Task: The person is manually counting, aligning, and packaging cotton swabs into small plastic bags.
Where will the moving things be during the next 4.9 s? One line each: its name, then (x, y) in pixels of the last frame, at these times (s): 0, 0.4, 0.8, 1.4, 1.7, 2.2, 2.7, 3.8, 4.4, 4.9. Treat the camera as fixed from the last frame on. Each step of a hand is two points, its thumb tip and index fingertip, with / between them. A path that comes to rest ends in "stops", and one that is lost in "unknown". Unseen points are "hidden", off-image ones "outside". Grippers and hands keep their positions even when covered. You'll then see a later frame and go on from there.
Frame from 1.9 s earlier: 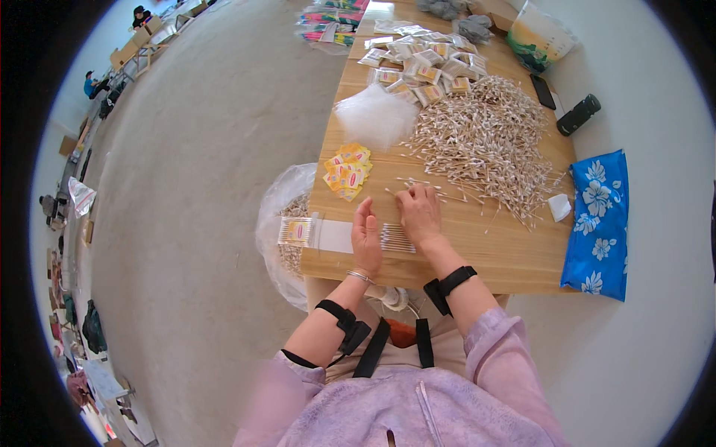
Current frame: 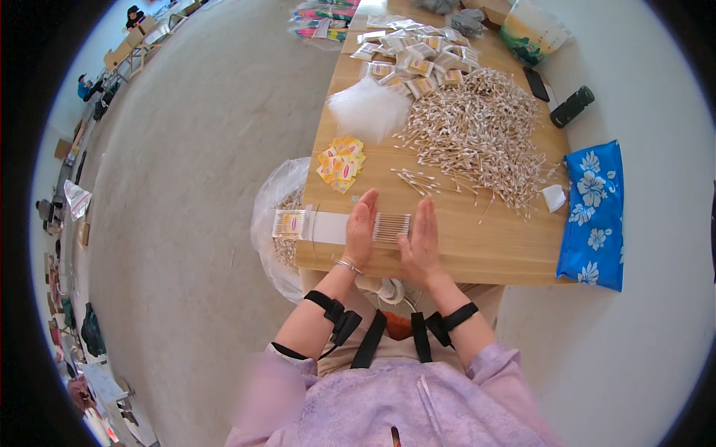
left hand: (359, 202)/(371, 191) (359, 204)/(370, 192) (358, 206)/(368, 193) (358, 205)/(369, 194) (359, 205)/(370, 193) (383, 266)/(380, 239) (389, 267)/(383, 236) (393, 256)/(382, 227) (383, 250)/(381, 221) (380, 246)/(381, 218)
right hand: (388, 243)/(414, 206) (393, 234)/(412, 201) (416, 204)/(416, 191) (402, 228)/(421, 202) (376, 258)/(400, 215) (378, 264)/(397, 216) (382, 261)/(398, 215) unknown

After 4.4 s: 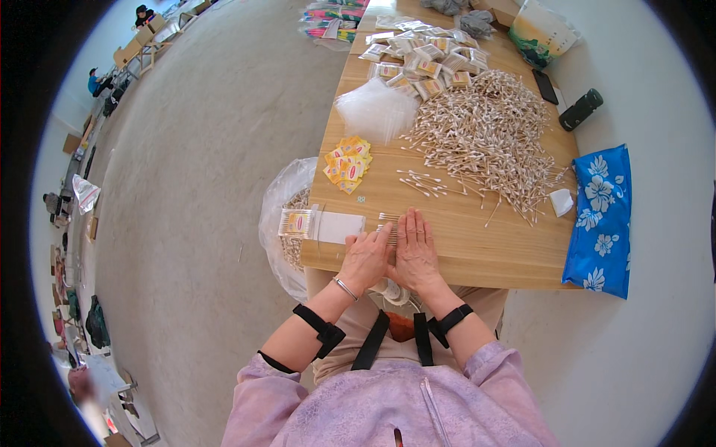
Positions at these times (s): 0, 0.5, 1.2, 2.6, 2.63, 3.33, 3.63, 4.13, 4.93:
bunch of cotton swabs: (390, 227) (392, 228) (390, 234) (356, 228) (355, 229) (356, 227) (361, 227) (354, 229) (337, 227)
left hand: (389, 250)/(388, 221) (387, 246)/(389, 218) (384, 244)/(386, 220) (339, 208)/(347, 195) (338, 208)/(347, 195) (338, 209)/(348, 196) (336, 207)/(348, 195) (334, 208)/(348, 197) (319, 205)/(334, 195)
right hand: (387, 256)/(405, 216) (384, 258)/(405, 216) (381, 268)/(402, 223) (348, 247)/(368, 215) (349, 248)/(368, 215) (350, 245)/(368, 212) (360, 243)/(382, 207) (347, 254)/(365, 216) unknown

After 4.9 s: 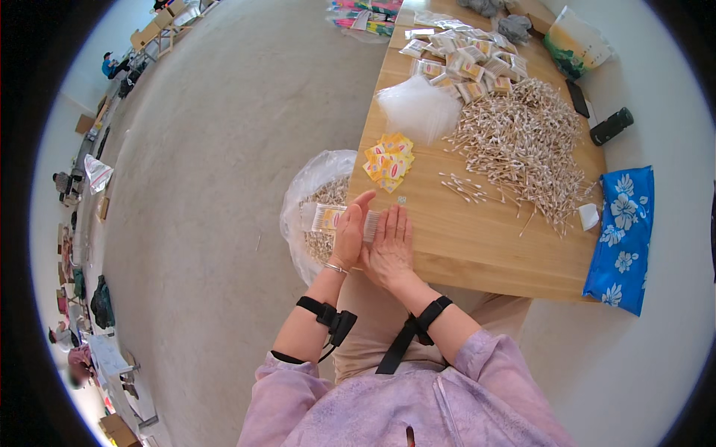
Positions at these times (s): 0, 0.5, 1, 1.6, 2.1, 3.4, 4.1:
bunch of cotton swabs: (373, 226) (372, 226) (373, 226) (361, 224) (351, 222) hidden hidden
left hand: (356, 203)/(370, 192) (352, 205)/(369, 195) (363, 212)/(369, 200) (324, 208)/(332, 200) (322, 209)/(331, 200) (325, 203)/(338, 195) (341, 221)/(345, 229)

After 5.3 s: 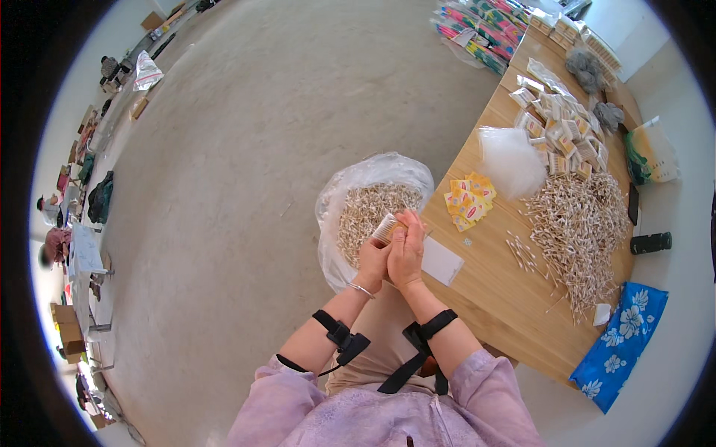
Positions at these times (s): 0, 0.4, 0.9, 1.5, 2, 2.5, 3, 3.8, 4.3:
small plastic swab bag with yellow label: (388, 229) (390, 225) (389, 228) (395, 225) (372, 215) (450, 277) (473, 328) (478, 321) (479, 327)
left hand: (397, 236)/(396, 239) (397, 217)/(398, 220) (392, 231)/(395, 230) (398, 215)/(400, 225) (363, 195)/(365, 204) (444, 257)/(449, 258) (476, 350)/(479, 347) (478, 337)/(485, 333) (473, 334)/(481, 322)
right hand: (398, 229)/(402, 212) (397, 228)/(405, 211) (402, 228)/(408, 210) (401, 233)/(418, 207) (396, 208)/(413, 198) (469, 260)/(469, 264) (480, 330)/(477, 316) (489, 332)/(493, 334) (490, 344)/(502, 343)

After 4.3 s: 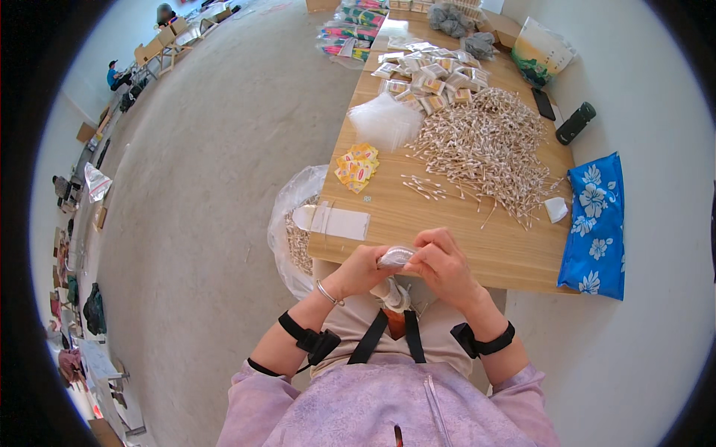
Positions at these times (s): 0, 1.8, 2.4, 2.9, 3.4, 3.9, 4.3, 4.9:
small plastic swab bag with yellow label: (396, 258) (410, 251) (405, 249) (409, 248) (411, 246) (405, 245) (410, 245) (412, 249)
left hand: (400, 270)/(405, 258) (401, 254)/(403, 245) (396, 251)/(402, 241) (398, 253)/(406, 247) (398, 248)/(398, 242) (400, 247)/(398, 243) (402, 246)/(399, 241) (404, 247)/(404, 249)
right hand: (410, 267)/(419, 260) (421, 254)/(417, 247) (419, 256)/(418, 243) (421, 254)/(416, 245) (415, 248)/(417, 241) (409, 248)/(414, 246) (418, 248)/(423, 244) (416, 246)/(417, 248)

